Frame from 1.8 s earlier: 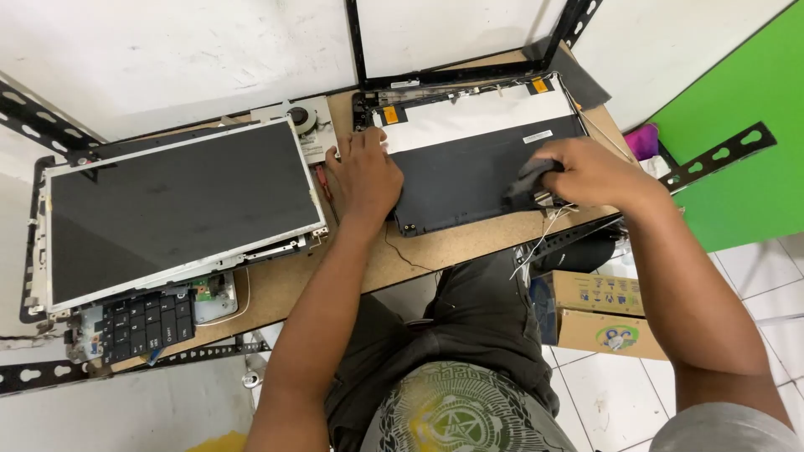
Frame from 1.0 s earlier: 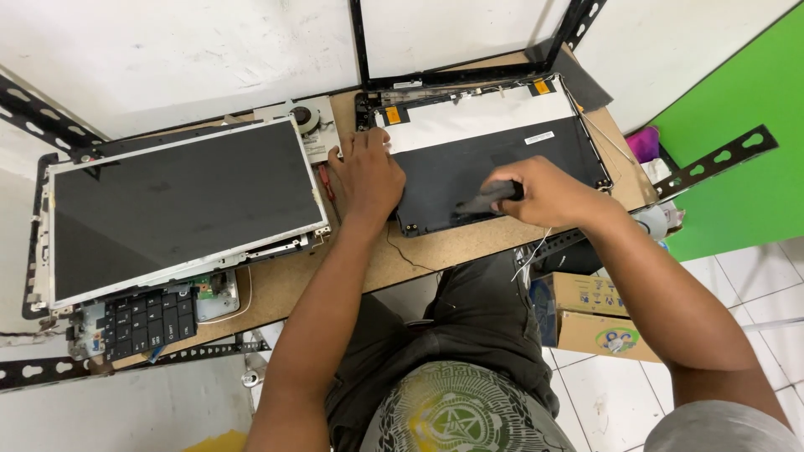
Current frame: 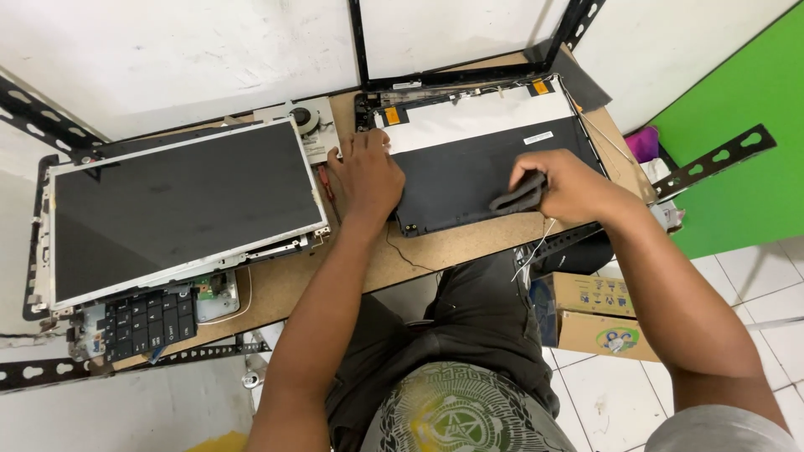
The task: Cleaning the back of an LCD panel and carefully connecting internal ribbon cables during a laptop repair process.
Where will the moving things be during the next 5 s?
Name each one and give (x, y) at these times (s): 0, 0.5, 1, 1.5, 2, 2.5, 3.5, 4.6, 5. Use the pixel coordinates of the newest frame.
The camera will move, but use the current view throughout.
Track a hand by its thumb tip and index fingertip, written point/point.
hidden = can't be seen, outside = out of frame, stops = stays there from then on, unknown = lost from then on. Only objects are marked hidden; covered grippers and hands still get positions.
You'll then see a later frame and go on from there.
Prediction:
dark gray cleaning cloth: (521, 193) (528, 197) (503, 194) (488, 192) (489, 192) (494, 174) (528, 143) (542, 149) (537, 163)
left hand: (381, 156)/(388, 146) (381, 154)/(388, 146) (379, 156)/(387, 146) (380, 156)/(387, 148) (380, 158)/(387, 148) (380, 155)/(388, 146) (376, 144)/(372, 126) (389, 127)/(377, 111) (389, 134)/(381, 114)
right hand: (538, 199)/(515, 191) (549, 201)/(524, 194) (509, 198)/(498, 189) (500, 195)/(483, 185) (503, 190)/(478, 188) (509, 174)/(480, 169) (527, 156)/(508, 142) (550, 150)/(537, 144) (553, 165)/(542, 163)

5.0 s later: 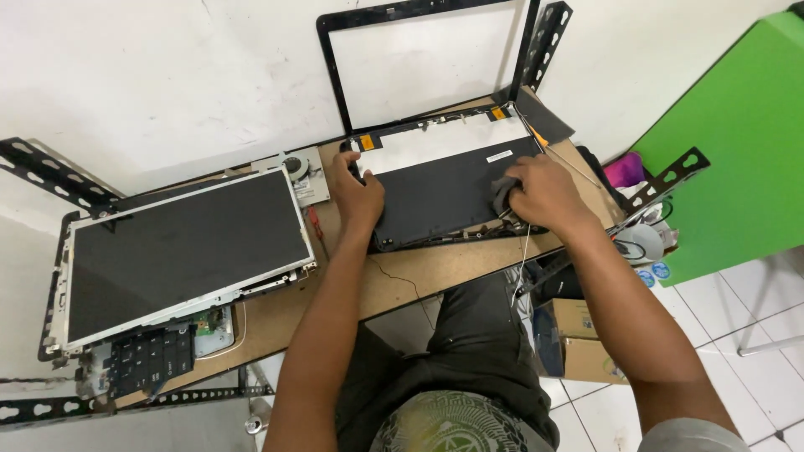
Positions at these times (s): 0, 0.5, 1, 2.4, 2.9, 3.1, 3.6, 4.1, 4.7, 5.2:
dark gray cleaning cloth: (502, 192) (488, 207) (497, 207) (476, 218) (497, 203) (475, 218) (491, 210) (488, 212) (476, 215) (478, 217)
right hand: (517, 193)/(507, 192) (502, 209)/(489, 209) (494, 213)/(490, 213) (481, 218)/(480, 223) (502, 208)/(503, 211) (477, 221)/(471, 227) (493, 214)/(494, 217) (493, 217)/(489, 220) (472, 224)/(476, 227) (477, 223)/(472, 228)

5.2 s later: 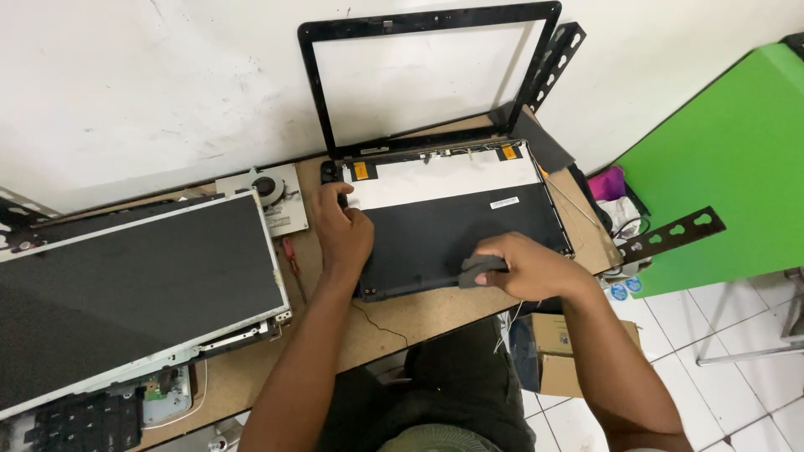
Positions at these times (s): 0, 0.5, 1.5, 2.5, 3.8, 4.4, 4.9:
dark gray cleaning cloth: (479, 269) (492, 262) (459, 251) (460, 272) (449, 286) (491, 239) (482, 260)
right hand: (478, 275)/(472, 280) (495, 264)/(491, 268) (454, 250)/(451, 252) (464, 278)/(448, 279) (441, 282)/(439, 295) (483, 244)/(469, 240) (478, 263)/(463, 258)

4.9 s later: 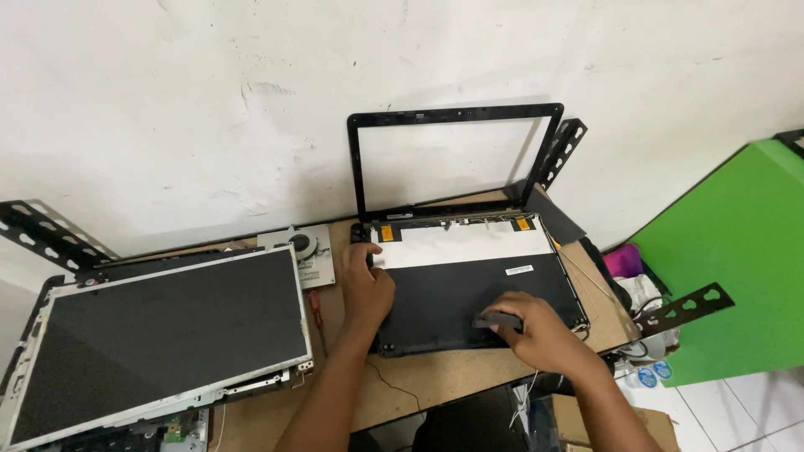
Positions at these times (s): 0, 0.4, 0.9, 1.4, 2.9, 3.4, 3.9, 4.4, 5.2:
dark gray cleaning cloth: (498, 323) (510, 308) (491, 336) (495, 324) (509, 341) (542, 318) (565, 294) (556, 301) (542, 302)
right hand: (494, 325)/(480, 320) (507, 313)/(502, 312) (481, 343)/(469, 335) (488, 328)/(477, 320) (498, 349)/(490, 338) (541, 326)/(525, 315) (566, 302)/(552, 287) (558, 310)/(548, 294) (540, 312)/(537, 299)

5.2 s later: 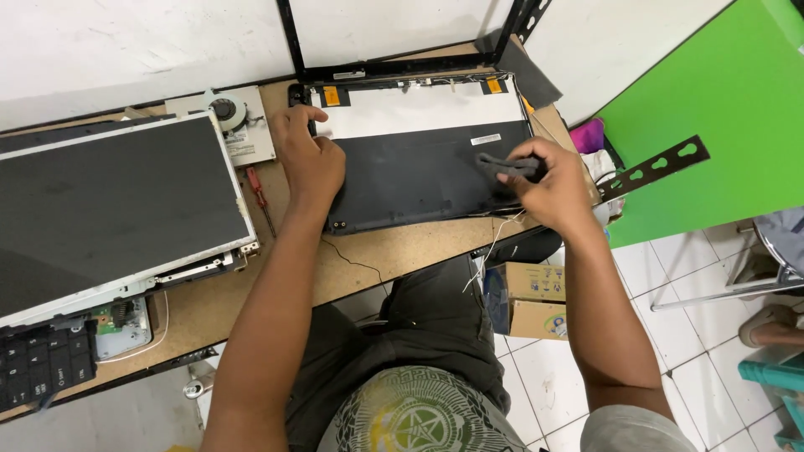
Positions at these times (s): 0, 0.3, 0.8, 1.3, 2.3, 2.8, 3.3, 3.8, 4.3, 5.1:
dark gray cleaning cloth: (510, 167) (484, 198) (477, 202) (472, 199) (511, 120) (450, 124) (409, 168) (545, 137) (513, 117) (487, 108)
left hand: (314, 144)/(324, 123) (314, 144)/(325, 123) (315, 143)/(324, 124) (315, 144)/(324, 122) (318, 143)/(325, 123) (319, 145)/(325, 125) (320, 144)/(325, 123) (320, 144)/(326, 123) (321, 145)/(326, 124) (327, 116)/(330, 103)
right hand: (507, 179)/(506, 164) (488, 207)/(481, 194) (489, 208)/(474, 198) (469, 213)/(465, 197) (514, 127)/(510, 113) (450, 132)/(441, 115) (411, 173)/(386, 162) (551, 142)/(538, 139) (505, 125)/(514, 114) (481, 114)/(483, 91)

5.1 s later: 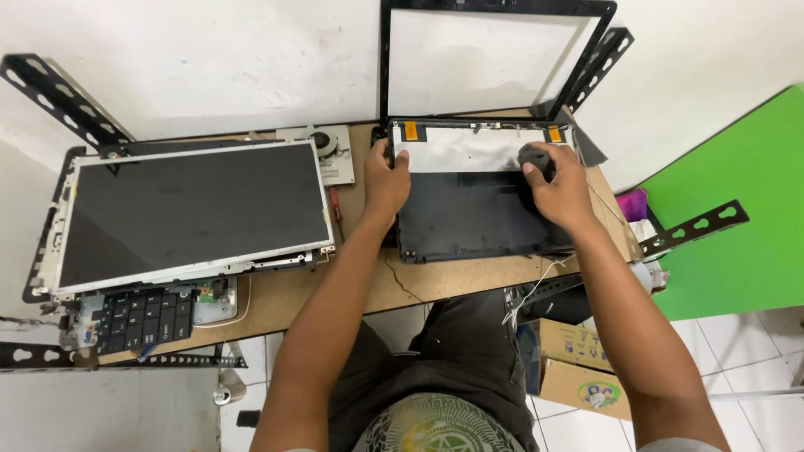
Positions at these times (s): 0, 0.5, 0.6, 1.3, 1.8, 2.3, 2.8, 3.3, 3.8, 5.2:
dark gray cleaning cloth: (535, 159) (522, 111) (505, 115) (447, 239) (458, 229) (496, 196) (505, 208) (504, 217) (540, 192) (519, 197)
black laptop lid with foil lining: (485, 186) (498, 161) (499, 160) (502, 161) (500, 161) (499, 159) (497, 160) (494, 157) stops
left hand: (401, 153)/(403, 143) (402, 133)/(408, 125) (402, 131)/(408, 123) (402, 133)/(413, 125) (400, 132)/(412, 124) (401, 131)/(412, 122) (400, 130)/(413, 120) (403, 128)/(405, 116) (398, 132)/(406, 121) (393, 134)/(399, 120)
right hand: (529, 164)/(533, 145) (516, 112)/(524, 99) (499, 118)/(504, 106) (459, 237)/(434, 233) (466, 234)/(443, 226) (505, 206)/(486, 191) (515, 223)/(498, 203) (511, 229)/(503, 214) (543, 207)/(544, 193) (518, 213)/(520, 195)

